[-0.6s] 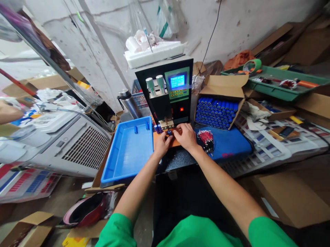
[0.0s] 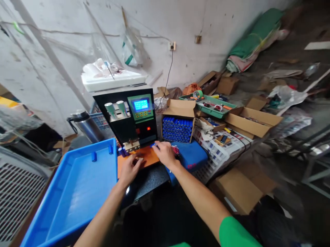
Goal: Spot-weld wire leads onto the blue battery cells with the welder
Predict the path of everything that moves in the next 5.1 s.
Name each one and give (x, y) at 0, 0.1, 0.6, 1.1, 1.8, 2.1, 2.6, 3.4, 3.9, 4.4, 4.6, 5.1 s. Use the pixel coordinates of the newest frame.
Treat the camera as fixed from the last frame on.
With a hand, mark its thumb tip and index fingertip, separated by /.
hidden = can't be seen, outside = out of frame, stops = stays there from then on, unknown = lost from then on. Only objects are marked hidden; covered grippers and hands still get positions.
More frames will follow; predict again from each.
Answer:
blue battery cell: (154, 145) (169, 137) (177, 122) (178, 120) hidden hidden hidden hidden hidden hidden hidden hidden
blue battery cell: (123, 152) (123, 152) (123, 152) (123, 152) (123, 152) (123, 152) (123, 152) (123, 152) (123, 152) (122, 159) (132, 160) (137, 159)
thin wire lead: hidden hidden hidden hidden (176, 147) (178, 144) (168, 148) (146, 158) (143, 161) (143, 160) (144, 158) (143, 157)
left hand: (142, 158)/(141, 154) (142, 158)/(142, 155) (143, 159)/(143, 157) (144, 159)/(144, 157) (144, 159)/(144, 157) (144, 158)/(144, 157) (145, 159)/(145, 157) (144, 162)/(145, 163) (131, 159)/(130, 163) (127, 159)/(126, 158) (135, 161)/(134, 160) (142, 160)/(141, 157)
right hand: (154, 145)/(153, 143) (166, 135)/(166, 132) (173, 122)/(173, 118) (175, 121)/(176, 118) (177, 146)/(176, 147) (179, 143)/(178, 144) unknown

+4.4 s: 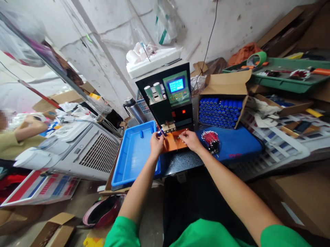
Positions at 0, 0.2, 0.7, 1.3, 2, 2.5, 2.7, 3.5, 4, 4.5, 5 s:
blue battery cell: (159, 134) (167, 137) (172, 136) (170, 135) (171, 135) (172, 135) (172, 135) (175, 137) (176, 136) (176, 136) (169, 136)
left hand: (163, 135)/(163, 134) (170, 138)/(169, 136) (176, 137)/(175, 135) (175, 137)/(175, 133) (175, 137)/(175, 133) (175, 137)/(175, 132) (176, 137)/(175, 133) (175, 147)/(175, 150) (176, 141)/(176, 143) (177, 137)/(178, 135) (175, 136)/(174, 134)
right hand: (179, 135)/(181, 137) (179, 134)/(181, 136) (177, 132)/(180, 134) (173, 131)/(173, 133) (173, 131)/(173, 133) (174, 132)/(175, 133) (174, 133)/(176, 135) (175, 132)/(178, 136) (175, 139)/(179, 140) (179, 132)/(182, 136) (180, 131)/(183, 134)

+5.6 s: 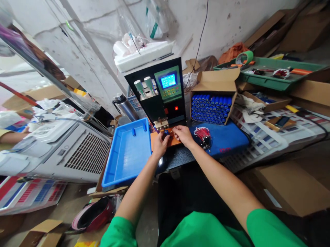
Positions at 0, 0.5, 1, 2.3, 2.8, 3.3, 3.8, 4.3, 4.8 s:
blue battery cell: (166, 134) (165, 133) (164, 134) (166, 133) (170, 134) (213, 97) (215, 94) hidden hidden
right hand: (171, 128)/(174, 132) (167, 128)/(168, 131) (166, 128)/(167, 132) (169, 129)/(170, 133) (169, 135)/(169, 134) (213, 101)/(213, 96) (209, 94)/(209, 92) (205, 117)/(203, 117) (208, 128)/(206, 129)

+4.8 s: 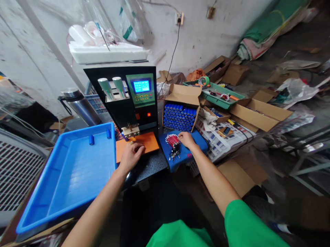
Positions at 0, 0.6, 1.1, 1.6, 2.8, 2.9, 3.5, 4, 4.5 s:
blue battery cell: (126, 138) (126, 138) (126, 138) (126, 138) (134, 145) stops
thin wire lead: (177, 137) (185, 135) (167, 133) (146, 143) (146, 143) (146, 143) (139, 141) stops
left hand: (144, 146)/(144, 147) (144, 146)/(144, 147) (144, 146)/(145, 144) (144, 147)/(144, 149) (139, 146)/(137, 148) (140, 146)/(137, 148) (140, 146)/(138, 145) stops
right hand: (179, 138)/(178, 139) (186, 130)/(186, 131) (168, 124)/(169, 127) (148, 136)/(149, 137) (144, 141)/(146, 144) (144, 141)/(146, 144) (139, 140)/(139, 142) stops

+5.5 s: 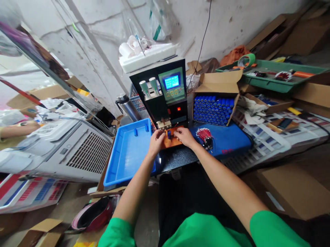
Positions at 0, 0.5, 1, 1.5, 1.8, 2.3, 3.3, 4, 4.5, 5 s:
blue battery cell: (169, 134) (169, 134) (172, 132) (167, 134) (162, 135) (168, 134) stops
left hand: (166, 133)/(166, 132) (168, 141)/(168, 142) (171, 139)/(171, 140) (170, 134)/(169, 135) (167, 133)/(166, 133) (171, 135)/(171, 133) (170, 134)/(171, 129) stops

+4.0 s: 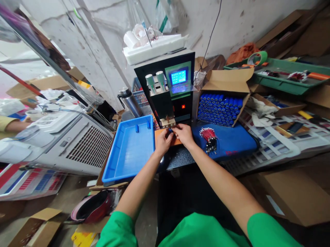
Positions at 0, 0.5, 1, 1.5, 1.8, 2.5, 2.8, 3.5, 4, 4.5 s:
blue battery cell: (170, 131) (170, 131) (170, 131) (170, 132) (170, 132) (171, 131) (173, 133) (189, 121) (222, 96) hidden
right hand: (171, 126)/(173, 130) (172, 127)/(173, 131) (171, 127)/(173, 130) (172, 127)/(173, 131) (172, 128)/(173, 131) (173, 130)/(173, 131) (177, 133)/(176, 130) (187, 119)/(188, 118) (222, 95)/(222, 92) (222, 103)/(220, 97)

